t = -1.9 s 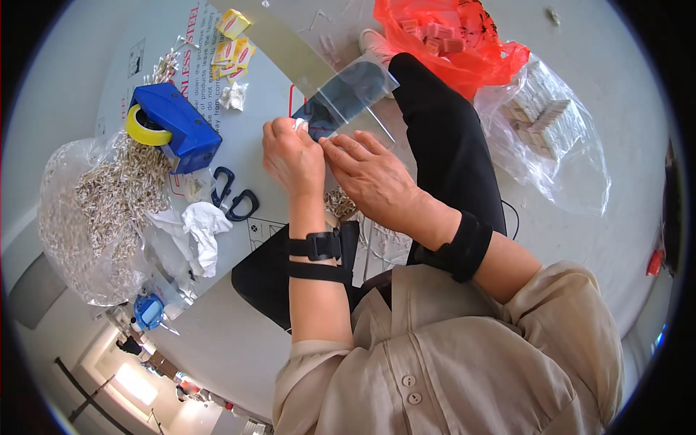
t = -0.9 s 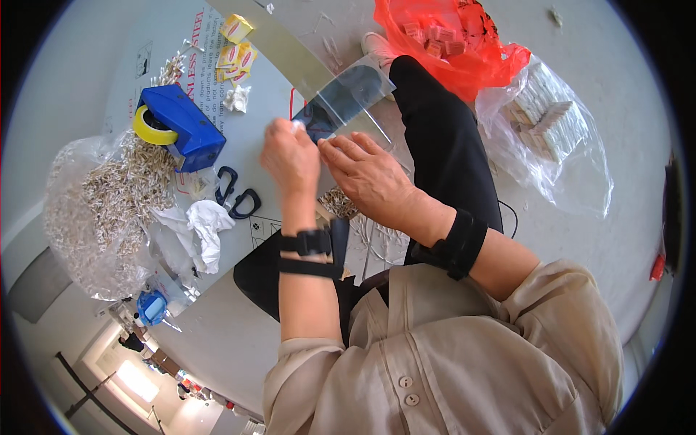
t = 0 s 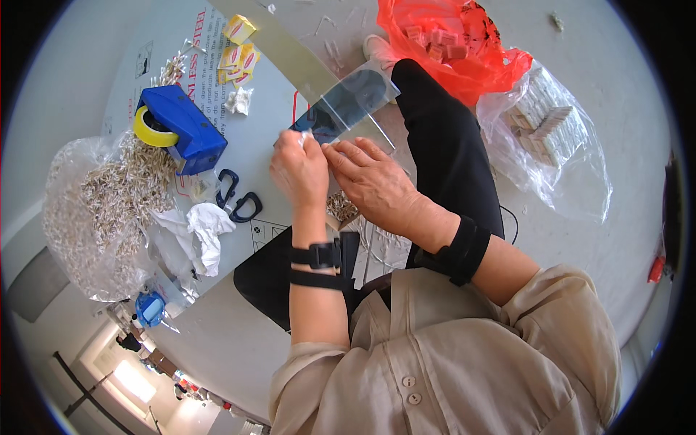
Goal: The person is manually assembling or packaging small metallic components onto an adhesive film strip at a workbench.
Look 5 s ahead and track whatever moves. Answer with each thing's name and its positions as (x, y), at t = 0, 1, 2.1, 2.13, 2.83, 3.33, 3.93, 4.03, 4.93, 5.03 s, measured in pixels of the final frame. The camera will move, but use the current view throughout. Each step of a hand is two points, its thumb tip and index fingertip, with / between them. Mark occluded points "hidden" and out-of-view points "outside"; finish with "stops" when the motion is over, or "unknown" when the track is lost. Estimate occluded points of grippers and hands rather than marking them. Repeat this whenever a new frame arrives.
small crumpled white tissue wad: (304, 137) (291, 124) (310, 157) (311, 155) (298, 139) (308, 153) (304, 149) (302, 151) (267, 148) (269, 145)
left hand: (307, 137)/(300, 141) (297, 127)/(291, 134) (312, 147)/(306, 152) (311, 145)/(305, 150) (306, 144)/(300, 147) (309, 144)/(301, 148) (302, 145)/(295, 148) (304, 145)/(296, 149) (278, 144)/(271, 148) (275, 144)/(268, 149)

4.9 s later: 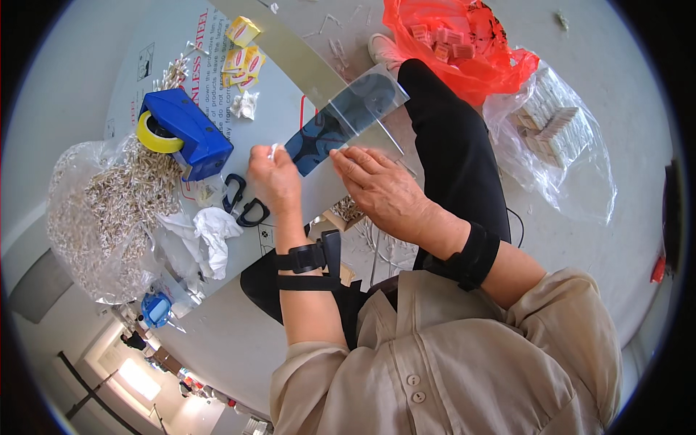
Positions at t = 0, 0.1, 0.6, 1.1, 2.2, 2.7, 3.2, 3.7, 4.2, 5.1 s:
small crumpled white tissue wad: (274, 151) (276, 149) (283, 145) (293, 143) (317, 156) (296, 146) (317, 157) (307, 144) (313, 150) (296, 149)
left hand: (285, 148)/(278, 151) (282, 148)/(275, 153) (288, 141)/(281, 144) (294, 146)/(286, 149) (314, 155)/(305, 155) (306, 150)/(296, 152) (320, 152)/(313, 154) (314, 146)/(305, 151) (317, 150)/(310, 153) (299, 148)/(293, 139)
right hand: (364, 190)/(342, 161) (364, 191)/(342, 162) (365, 192)/(341, 160) (364, 190)/(343, 161) (365, 192)/(344, 163) (365, 191)/(343, 161) (363, 194)/(344, 164) (360, 196)/(346, 171) (361, 196)/(346, 170) (362, 208)/(354, 198)

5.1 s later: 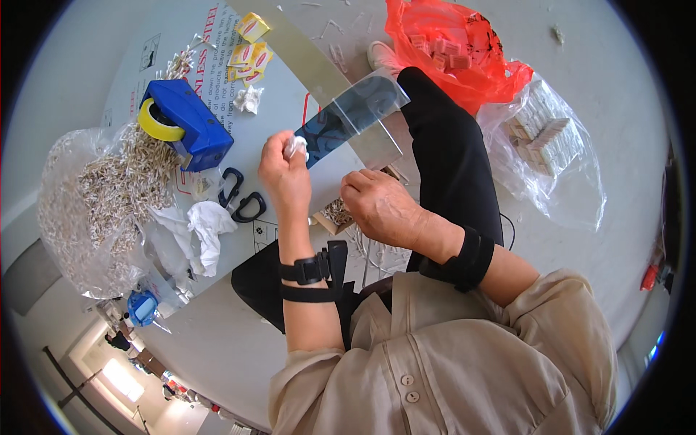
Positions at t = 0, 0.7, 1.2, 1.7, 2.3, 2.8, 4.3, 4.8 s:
small crumpled white tissue wad: (296, 146) (320, 162) (290, 228) (279, 238) (290, 200) (318, 133) (292, 124) (296, 137)
left hand: (299, 145)/(294, 136) (320, 164)/(312, 160) (293, 228)/(287, 224) (284, 236)/(277, 233) (295, 197)/(290, 190) (319, 136)/(316, 135) (299, 130)/(294, 127) (303, 138)/(298, 136)
right hand: (359, 206)/(352, 196) (363, 208)/(357, 199) (307, 207)/(306, 149) (320, 209)/(323, 153) (339, 215)/(337, 184) (361, 185)/(365, 184) (357, 183)/(361, 182) (355, 183)/(362, 183)

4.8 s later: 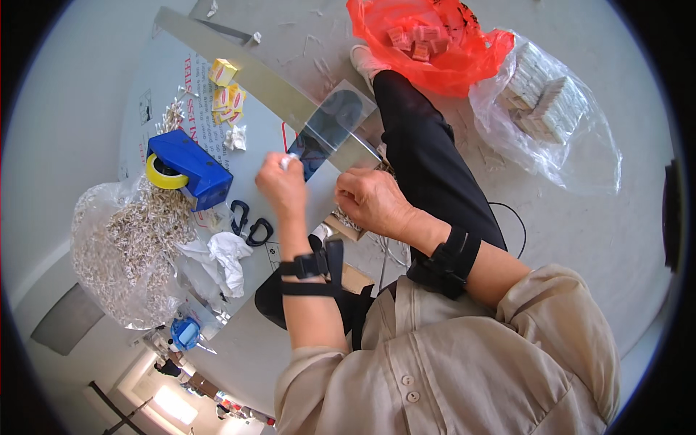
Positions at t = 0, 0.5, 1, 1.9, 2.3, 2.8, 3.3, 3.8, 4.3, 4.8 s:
small crumpled white tissue wad: (288, 161) (297, 170) (287, 165) (299, 170) (293, 169) (288, 161) (300, 171) (286, 160) stops

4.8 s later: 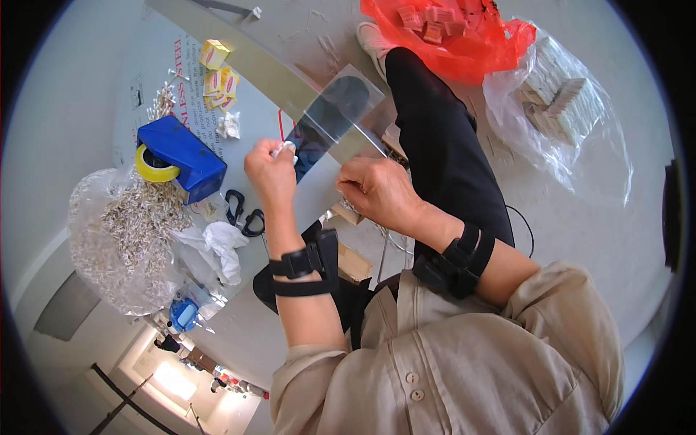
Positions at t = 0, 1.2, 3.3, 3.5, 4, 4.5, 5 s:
small crumpled white tissue wad: (285, 150) (305, 158) (291, 158) (296, 161) (293, 153) (279, 146) (270, 171)
left hand: (293, 150)/(286, 150) (305, 158)/(300, 158) (295, 158)/(290, 158) (299, 158)/(293, 158) (295, 152)/(290, 151) (284, 146)/(277, 146) (277, 170)/(269, 170)

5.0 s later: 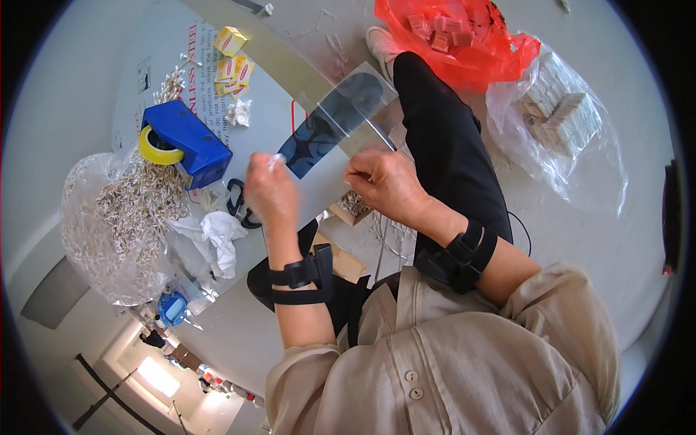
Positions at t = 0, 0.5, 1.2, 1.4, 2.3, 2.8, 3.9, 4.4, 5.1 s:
small crumpled white tissue wad: (275, 162) (280, 224) (297, 235) (295, 231) (316, 136) (316, 158) (270, 212) (258, 232) (248, 264)
left hand: (282, 162)/(274, 160) (282, 221)/(276, 221) (299, 234)/(290, 233) (297, 229)/(290, 230) (317, 136)/(311, 136) (310, 151)/(307, 148) (272, 209)/(268, 209) (257, 229)/(256, 224) (241, 262)/(240, 253)
right hand: (354, 178)/(355, 175) (320, 210)/(315, 156) (329, 189)/(325, 137) (335, 205)/(329, 152) (360, 197)/(358, 190) (360, 191)/(354, 185) (323, 233)/(309, 184) (316, 239)/(307, 221) (280, 232)/(266, 217)

